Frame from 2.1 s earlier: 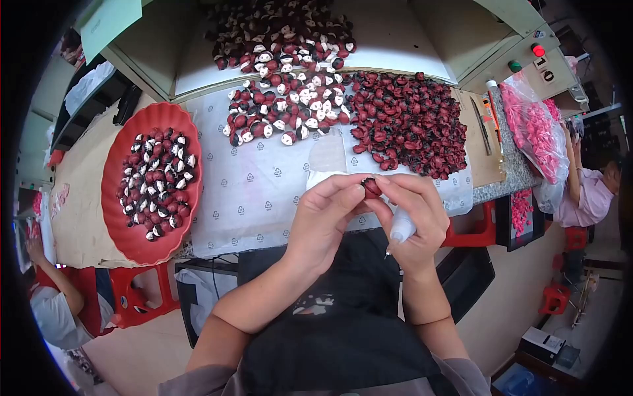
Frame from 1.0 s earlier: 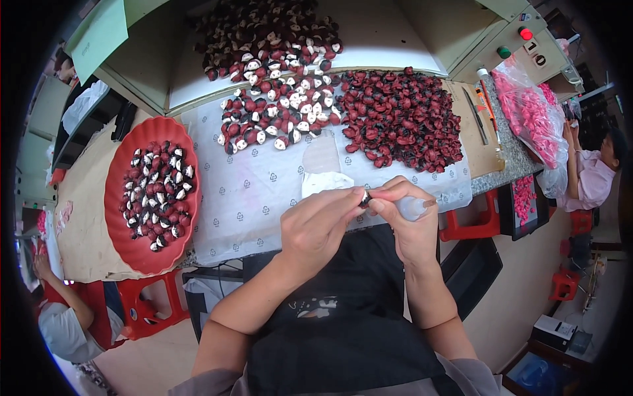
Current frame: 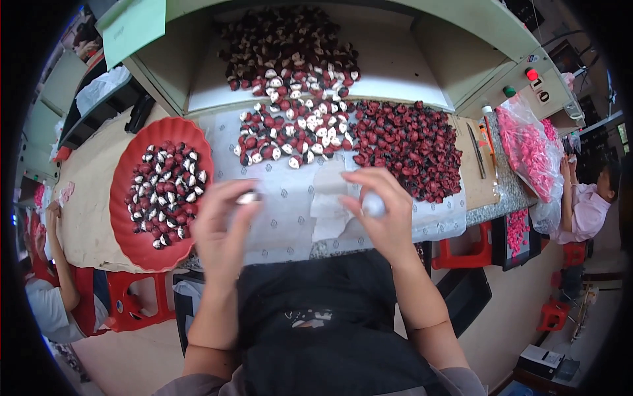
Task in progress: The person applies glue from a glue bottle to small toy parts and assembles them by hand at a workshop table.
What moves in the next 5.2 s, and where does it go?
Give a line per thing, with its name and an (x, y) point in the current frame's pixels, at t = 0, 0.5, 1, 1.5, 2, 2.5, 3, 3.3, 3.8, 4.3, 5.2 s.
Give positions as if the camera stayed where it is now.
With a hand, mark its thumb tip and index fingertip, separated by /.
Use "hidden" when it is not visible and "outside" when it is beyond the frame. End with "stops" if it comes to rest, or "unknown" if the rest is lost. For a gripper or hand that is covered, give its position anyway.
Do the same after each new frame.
translucent glue bottle: (373, 204) (329, 169) (359, 225) (407, 232) (418, 239) (440, 270) (407, 281) (405, 281) (406, 282) (408, 281) (377, 204)
white-faced red doll head: hidden (330, 156) (339, 213) (344, 220) (340, 212) (362, 222) (368, 228) (370, 229) (367, 224) (363, 226) (285, 186)
left hand: (252, 204)/(246, 184) (257, 205)/(251, 182) (330, 214)/(333, 189) (329, 220)/(339, 203) (323, 211)/(336, 198) (341, 221)/(364, 205) (348, 227)/(369, 210) (352, 229)/(372, 212) (349, 225)/(369, 209) (346, 226)/(367, 211) (269, 192)/(280, 173)
right hand: (343, 200)/(349, 178) (335, 178)/(332, 158) (339, 224)/(341, 206) (387, 234)/(409, 211) (404, 255)/(415, 215) (430, 281)/(458, 260) (378, 292)/(417, 274) (378, 293)/(415, 276) (379, 290)/(416, 276) (381, 288)/(418, 274) (377, 206)/(384, 196)

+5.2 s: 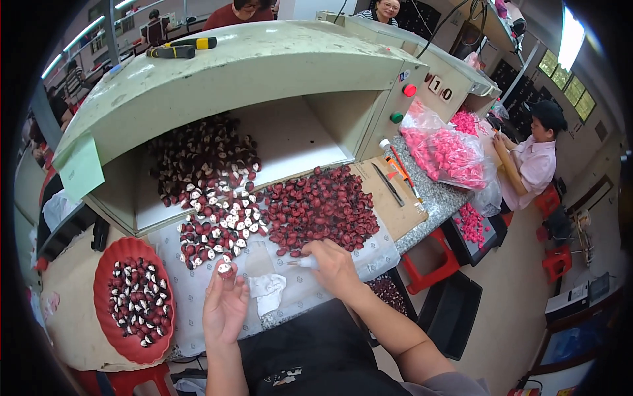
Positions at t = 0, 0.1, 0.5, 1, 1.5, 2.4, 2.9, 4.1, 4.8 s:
translucent glue bottle: (308, 262) (311, 270) (292, 307) (325, 285) (314, 297) (330, 279) (317, 301) (272, 259) (358, 289)
white-faced red doll head: (226, 270) (235, 268) (257, 244) (272, 266) (285, 275) (293, 285) (290, 285) hidden hidden
red and black doll hair piece: hidden hidden (265, 295) (288, 271) (285, 273) (294, 285) (292, 283) hidden hidden
white-faced red doll head: hidden hidden hidden hidden hidden hidden hidden (246, 263) (286, 283)
left hand: (215, 277)/(220, 261) (222, 275)/(228, 257) (245, 254)/(254, 235) (258, 272)/(272, 254) (279, 284)/(283, 269) (286, 293)/(283, 277) (284, 289)/(279, 270) (208, 298)/(197, 275) (269, 288)/(284, 270)
right hand: (310, 263)/(310, 254) (300, 274)/(302, 265) (267, 306)/(271, 297) (293, 277)/(294, 269) (290, 283)/(290, 269) (299, 286)/(298, 280) (296, 290)/(297, 274) (253, 268)/(248, 255) (355, 297)/(364, 273)

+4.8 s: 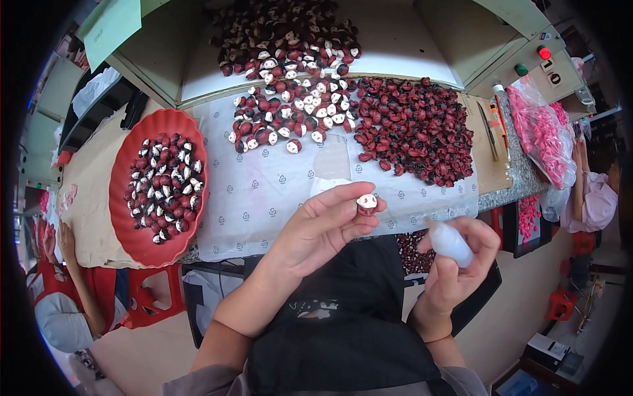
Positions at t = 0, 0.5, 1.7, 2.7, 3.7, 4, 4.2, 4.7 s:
translucent glue bottle: (450, 244) (420, 288) (419, 286) (402, 179) (415, 230) (404, 239) (403, 254) (437, 231)
white-faced red doll head: (367, 204) (374, 221) (373, 217) (310, 164) (375, 194) (380, 200) (379, 209) (385, 215)
red and black doll hair piece: hidden hidden hidden hidden (379, 198) (382, 200) (381, 209) (387, 219)
left hand: (344, 205)/(369, 186) (353, 217)/(377, 203) (352, 213)/(377, 199) (289, 171)/(308, 150) (358, 193)/(378, 182) (366, 204)/(380, 190) (369, 216)/(376, 198) (373, 226)/(380, 205)
right hand: (444, 253)/(463, 227) (389, 308)/(438, 289) (388, 301)/(436, 286) (405, 181)/(404, 170) (378, 211)/(390, 194) (380, 212)/(393, 194) (379, 220)/(392, 208) (394, 223)/(396, 212)

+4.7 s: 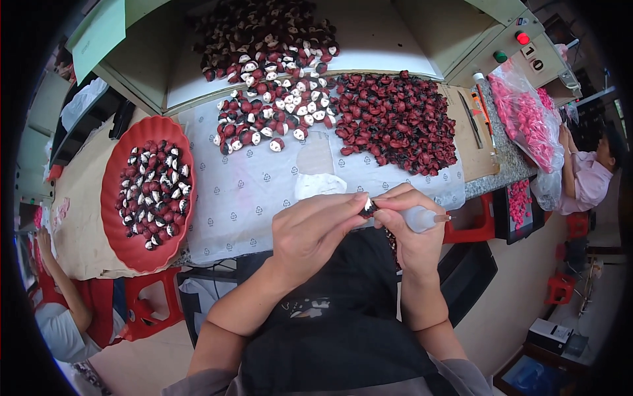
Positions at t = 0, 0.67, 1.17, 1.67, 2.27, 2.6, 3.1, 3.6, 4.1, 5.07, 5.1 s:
translucent glue bottle: (420, 219) (376, 243) (357, 180) (327, 156) (423, 215) (456, 252) (414, 272) (412, 272) (413, 274) (408, 184) (406, 185)
white-faced red doll head: (367, 207) (344, 210) (215, 178) hidden hidden hidden hidden hidden hidden hidden hidden
red and black doll hair piece: (369, 210) (347, 207) (217, 174) hidden hidden hidden hidden hidden hidden hidden hidden
white-faced red doll head: (300, 134) (300, 134) (300, 134) (296, 151) (349, 180) (362, 201) (365, 209) (366, 210) (361, 205) (277, 159) (274, 160)
left hand: (356, 218)/(361, 197) (344, 220)/(346, 190) (217, 189)/(212, 165) (283, 192)/(279, 167) (334, 186)/(347, 163) (338, 200)/(363, 182) (339, 207)/(368, 190) (343, 209)/(369, 192) (337, 204)/(363, 188) (259, 169)/(276, 145) (254, 168)/(271, 144)
right hand: (376, 214)/(378, 203) (352, 220)/(363, 202) (327, 184)/(328, 159) (307, 164)/(309, 148) (417, 232)/(427, 206) (459, 267)/(472, 235) (382, 294)/(430, 269) (377, 293)/(428, 271) (380, 295)/(428, 272) (400, 190)/(413, 175) (393, 183)/(404, 168)

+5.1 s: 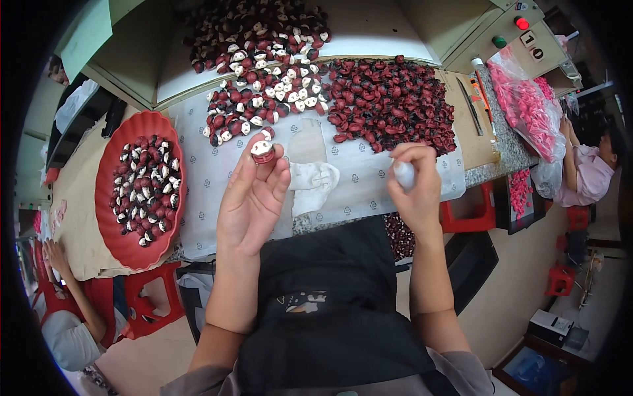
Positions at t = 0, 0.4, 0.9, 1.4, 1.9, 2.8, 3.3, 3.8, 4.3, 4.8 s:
translucent glue bottle: (404, 174) (378, 190) (343, 239) (401, 207) (389, 234) (403, 197) (376, 228) (295, 151) (393, 192) (454, 223)
white-faced red doll head: (262, 151) (279, 148) (306, 143) (337, 167) (351, 186) (346, 187) (337, 193) hidden hidden hidden
red and black doll hair piece: hidden hidden (304, 212) (351, 171) (357, 188) (352, 189) (344, 193) hidden hidden hidden
white-faced red doll head: (268, 133) (268, 133) (268, 133) (268, 133) (268, 133) (268, 133) (268, 133) (268, 137) (282, 147) (324, 169)
left hand: (243, 160)/(260, 135) (258, 157)/(274, 133) (287, 151)/(306, 131) (320, 171)/(340, 154) (344, 199)/(348, 178) (345, 202)/(344, 185) (340, 205)/(341, 178) (165, 183)/(146, 164) (283, 158)/(287, 144) (315, 181)/(324, 152)
right hand: (391, 173)/(402, 157) (347, 196)/(348, 185) (313, 221)/(311, 209) (357, 180)/(363, 169) (353, 196)/(367, 182) (360, 195)/(364, 187) (348, 205)/(354, 181) (281, 154)/(279, 134) (381, 203)/(386, 167) (453, 241)/(471, 209)

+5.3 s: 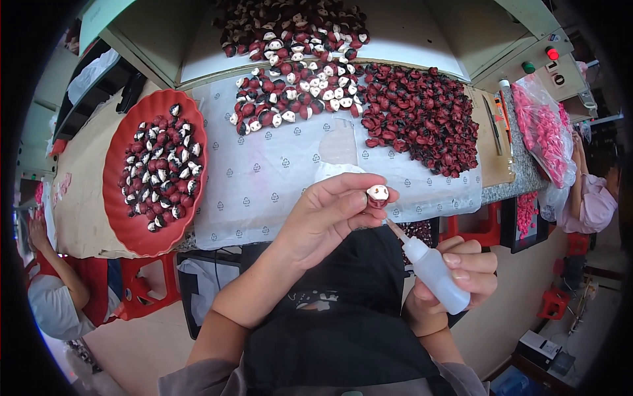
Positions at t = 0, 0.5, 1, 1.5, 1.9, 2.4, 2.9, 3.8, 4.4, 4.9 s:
translucent glue bottle: (435, 274) (423, 272) (421, 273) (422, 273) (422, 266) (423, 169) (378, 212) (413, 215) (421, 222) (433, 201)
white-faced red doll head: (377, 195) (383, 205) (382, 203) (377, 198) (376, 196) (358, 174) (366, 130) (377, 173) (382, 185) (381, 192)
red and black doll hair piece: hidden hidden hidden hidden hidden hidden (341, 212) (379, 177) (383, 188) (381, 195)
left hand: (356, 196)/(379, 175) (362, 202)/(386, 186) (363, 200)/(386, 183) (358, 196)/(382, 181) (355, 196)/(379, 178) (337, 175)/(356, 161) (349, 135)/(364, 118) (357, 176)/(378, 159) (373, 199)/(375, 174) (369, 200)/(376, 180)
right hand: (403, 298)/(454, 274) (389, 289)/(439, 273) (387, 290)/(435, 275) (390, 291)/(437, 275) (391, 278)/(440, 267) (410, 163)/(424, 152) (343, 222)/(347, 211) (380, 192)/(392, 173) (386, 200)/(397, 188) (387, 199)/(393, 191)

